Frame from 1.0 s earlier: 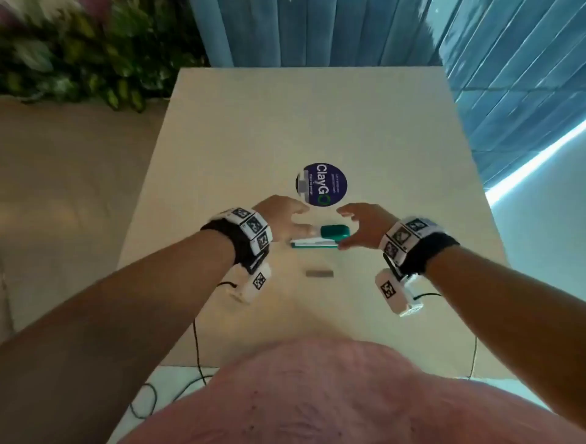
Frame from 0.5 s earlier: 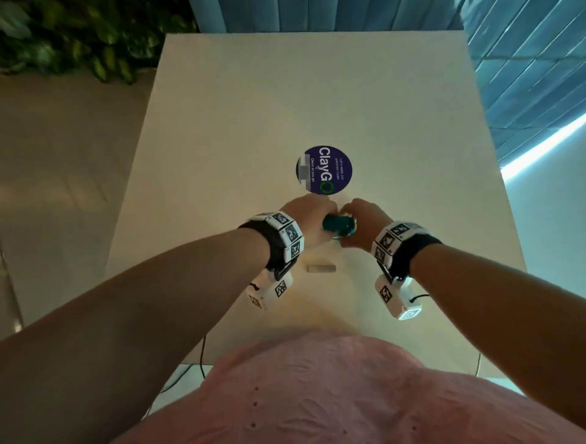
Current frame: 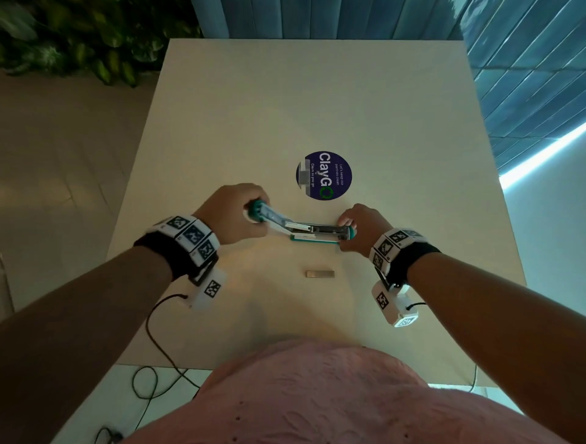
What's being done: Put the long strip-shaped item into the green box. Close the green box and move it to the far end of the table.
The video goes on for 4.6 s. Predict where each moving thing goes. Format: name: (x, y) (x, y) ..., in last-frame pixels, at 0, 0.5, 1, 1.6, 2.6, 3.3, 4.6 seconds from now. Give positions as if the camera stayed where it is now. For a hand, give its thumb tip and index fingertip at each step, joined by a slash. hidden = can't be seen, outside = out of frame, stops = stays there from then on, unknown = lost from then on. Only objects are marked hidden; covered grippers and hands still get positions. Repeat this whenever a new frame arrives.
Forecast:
green and white stapler: (307, 230) (296, 231) (297, 231) (295, 231) (296, 231) (295, 231) (334, 229)
strip of metal staples: (320, 274) (320, 274) (327, 253) (335, 229) (335, 230) hidden hidden
left hand: (265, 228)/(267, 212) (251, 239)/(255, 228) (249, 241)/(251, 225) (247, 241)/(251, 227) (248, 241)/(254, 228) (248, 241)/(253, 228) (336, 238)/(339, 222)
right hand: (339, 248)/(338, 228) (328, 248)/(326, 224) (317, 274)/(315, 271) (331, 227)/(328, 227) (335, 239)/(331, 230) (335, 246)/(317, 228) (341, 245)/(341, 228)

